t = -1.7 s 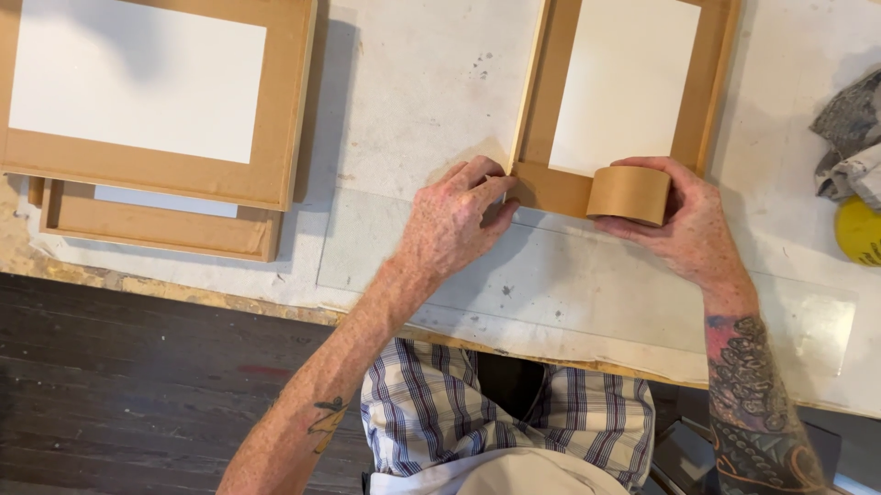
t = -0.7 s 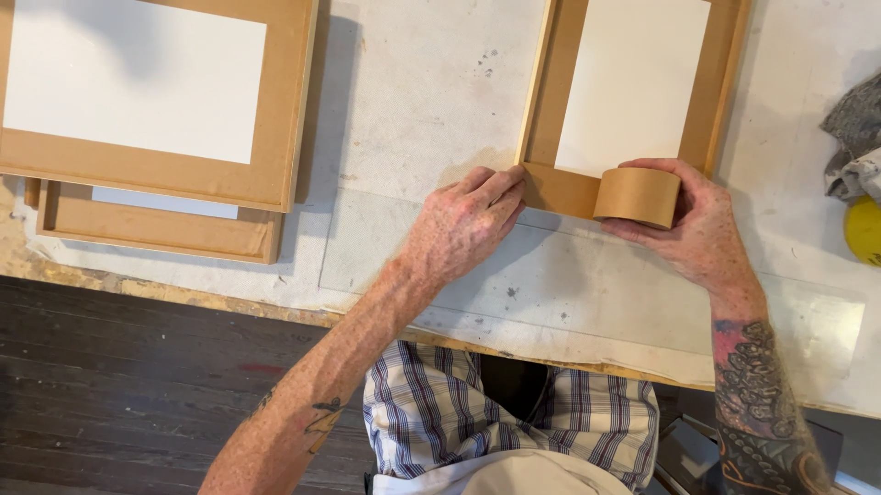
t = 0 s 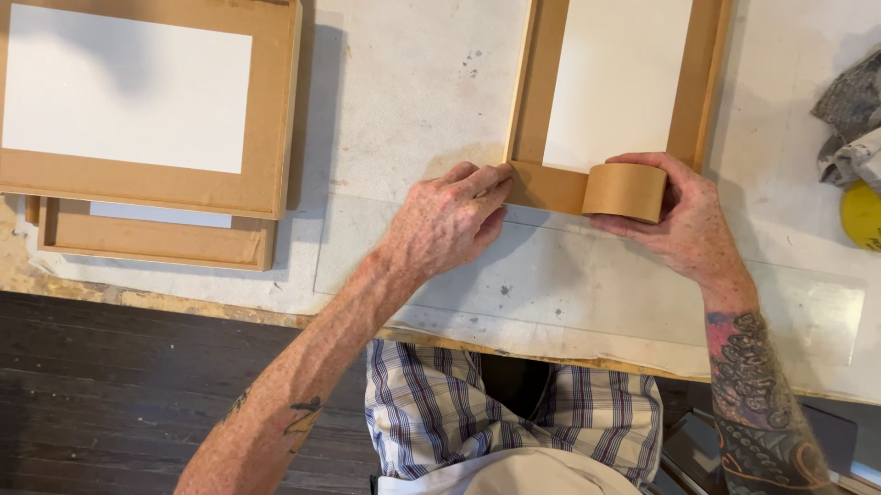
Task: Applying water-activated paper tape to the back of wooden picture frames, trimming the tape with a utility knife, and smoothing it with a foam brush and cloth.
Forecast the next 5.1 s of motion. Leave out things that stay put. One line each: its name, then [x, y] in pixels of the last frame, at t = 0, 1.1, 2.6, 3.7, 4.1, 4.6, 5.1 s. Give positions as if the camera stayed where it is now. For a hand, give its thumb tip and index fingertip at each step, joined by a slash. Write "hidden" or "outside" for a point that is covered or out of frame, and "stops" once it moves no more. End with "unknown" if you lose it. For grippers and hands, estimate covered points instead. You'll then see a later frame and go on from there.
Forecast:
roll of brown paper tape: [625, 191] [741, 213] [719, 205] [716, 193] [750, 223] [765, 205] [765, 205]
strip of brown paper tape: [548, 188] [622, 199] [635, 203] [699, 292] [718, 364] [810, 359] [813, 320]
left hand: [501, 205]/[505, 188] [512, 201]/[518, 187] [531, 171]/[545, 130] [693, 262]/[693, 250] [728, 354]/[739, 303] [818, 285]/[821, 258] [825, 246]/[827, 231]
right hand: [597, 229]/[615, 165] [744, 247]/[757, 187] [741, 253]/[760, 185] [789, 231]/[821, 180] [844, 279]/[860, 238] [842, 294]/[850, 269] [854, 252]/[864, 237]

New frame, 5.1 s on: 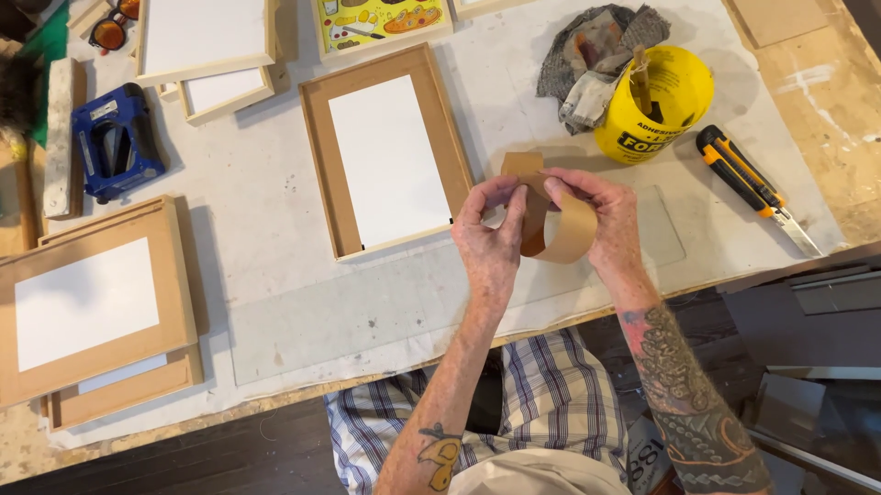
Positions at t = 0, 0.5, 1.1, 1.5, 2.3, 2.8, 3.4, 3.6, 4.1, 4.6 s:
strip of brown paper tape: [557, 241] [551, 237] [545, 279] [539, 289] [544, 293] [517, 295] [516, 271] [517, 267] [527, 269] [536, 268]
black and orange utility knife: [750, 183] [750, 183] [750, 183] [750, 183] [750, 183] [738, 170] [766, 210] [737, 197] [666, 190] [635, 193]
left hand: [524, 188]/[515, 179] [534, 196]/[532, 190] [536, 227]/[538, 222] [538, 230]/[544, 218] [539, 237]/[544, 231] [514, 237]/[516, 222] [506, 224]/[508, 209] [510, 226]/[506, 207] [530, 223]/[526, 203] [537, 224]/[522, 201]
right hand: [547, 182]/[550, 169] [546, 200]/[550, 185] [592, 214]/[599, 208] [539, 237]/[550, 227] [545, 233]/[551, 226] [735, 197]/[756, 162] [708, 221]/[730, 197] [665, 206]/[683, 197] [608, 191]/[619, 192] [593, 183]/[596, 194]

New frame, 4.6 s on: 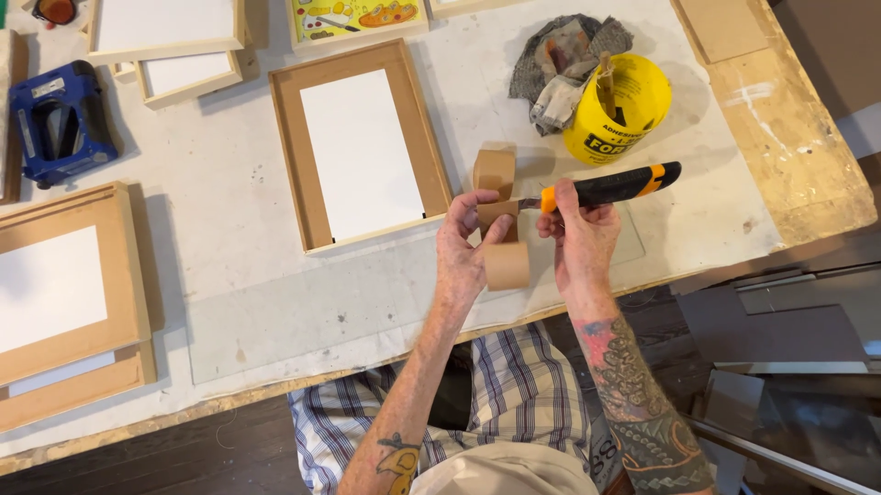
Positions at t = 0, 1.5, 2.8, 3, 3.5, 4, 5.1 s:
roll of brown paper tape: [494, 172] [494, 172] [494, 172] [492, 145] [475, 129] stops
strip of brown paper tape: [505, 261] [514, 267] [387, 314] [389, 336] [370, 346] [404, 330] [430, 306]
black and orange utility knife: [599, 190] [592, 204] [709, 177] stops
left hand: [506, 218]/[493, 195] [517, 225]/[499, 180] [383, 275]/[380, 245] [388, 291]/[381, 256] [342, 300]/[348, 259] [393, 314]/[358, 259] [313, 316]/[317, 316]
right hand: [560, 179]/[563, 190] [567, 189]/[570, 205] [570, 173]/[550, 144] [512, 156]/[483, 112] [455, 152]/[455, 127] [418, 285]/[425, 283] [536, 319]/[539, 297]

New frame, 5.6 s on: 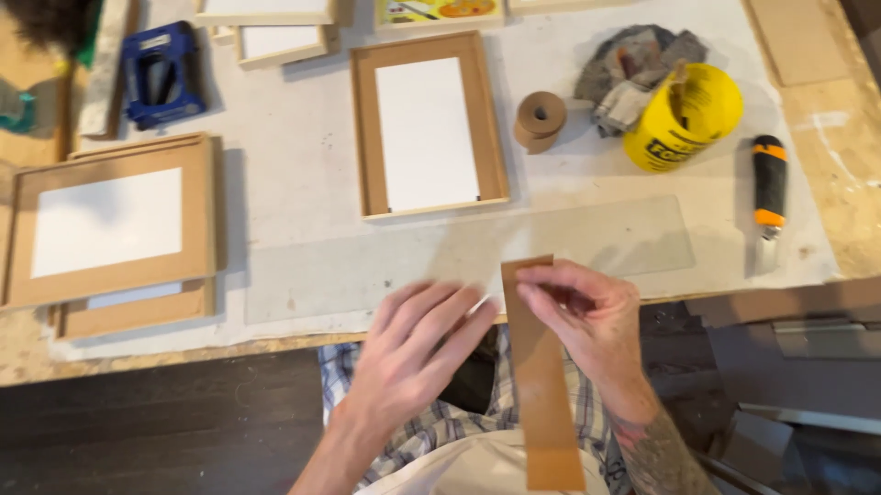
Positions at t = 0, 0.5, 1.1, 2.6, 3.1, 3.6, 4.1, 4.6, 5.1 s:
strip of brown paper tape: [541, 374] [549, 385] [567, 303] [567, 237] [573, 222] stops
black and orange utility knife: [769, 195] [769, 195] [769, 195] [809, 289] [697, 291] [696, 292] [697, 291] [695, 295] [695, 309]
left hand: [474, 320]/[492, 302] [514, 280]/[517, 267] [545, 266]/[566, 229] [619, 247]/[650, 240] [627, 245]/[653, 234] stops
right hand: [523, 296]/[521, 277] [535, 336]/[545, 323] [559, 377]/[558, 365] [788, 299]/[810, 276] [664, 300]/[684, 287] [664, 303]/[683, 290] [667, 300]/[681, 289] [665, 303]/[680, 294] [665, 312]/[680, 305]

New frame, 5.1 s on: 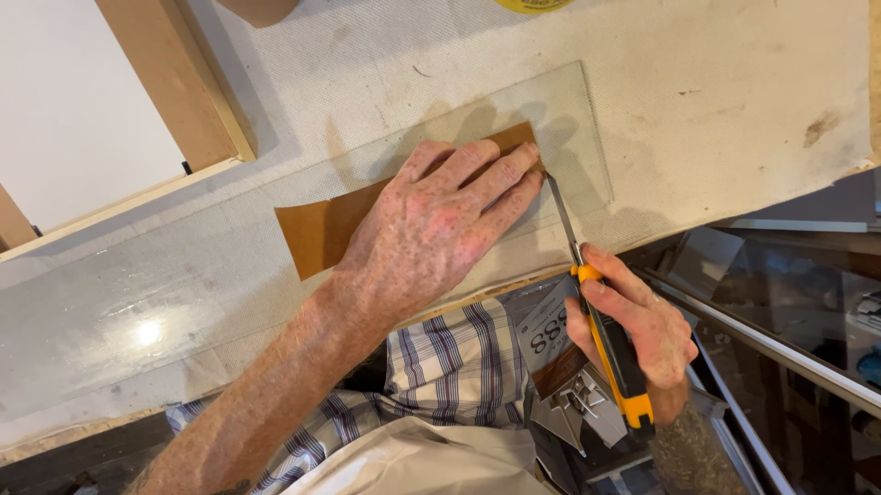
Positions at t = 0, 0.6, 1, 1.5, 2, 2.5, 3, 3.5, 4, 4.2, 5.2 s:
strip of brown paper tape: [352, 220] [345, 224] [226, 325] [46, 332] outside stops
black and orange utility knife: [603, 320] [786, 427] [807, 35] outside stops
yellow plastic adhesive tub: [531, 5] [531, 5] [531, 5] [531, 5] outside outside outside outside outside outside outside
left hand: [493, 191]/[533, 171] [466, 205]/[522, 184] [392, 245]/[441, 228] [242, 310]/[256, 298] [567, 75]/outside outside outside unknown
right hand: [566, 294]/[587, 289] [772, 403]/[791, 364] [757, 83]/[812, 20] outside outside outside unknown

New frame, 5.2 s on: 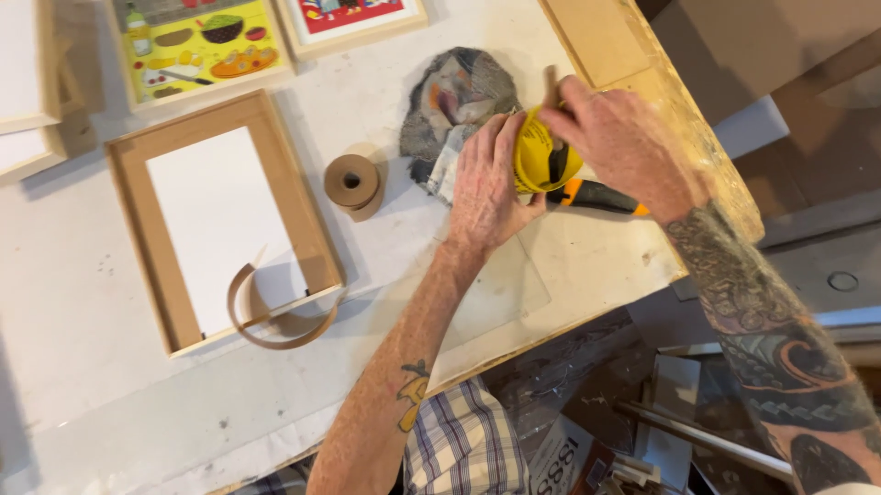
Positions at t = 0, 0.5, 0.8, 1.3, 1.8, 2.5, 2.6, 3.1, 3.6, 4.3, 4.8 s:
strip of brown paper tape: [264, 338] [264, 338] [231, 408] [214, 451] [185, 468] [213, 437] [234, 426] [226, 430] [242, 427] [243, 433] [350, 353]
black foam brush with wooden handle: [555, 127] [465, 277] [403, 382] [280, 407] [252, 429] [270, 401] [314, 378] [219, 437] [391, 356] [381, 341] outside
yellow plastic adhesive tub: [545, 154] [521, 145] stops
left hand: [539, 192]/[521, 115] [300, 248]/[261, 211] [218, 374]/[180, 335] [224, 415]/[223, 406] [206, 443]/[203, 433] [215, 422]/[218, 417] [213, 425]/[216, 419] [212, 425]/[215, 420] [215, 431]/[212, 424] [234, 441]/[244, 422] [387, 410]/[369, 428]

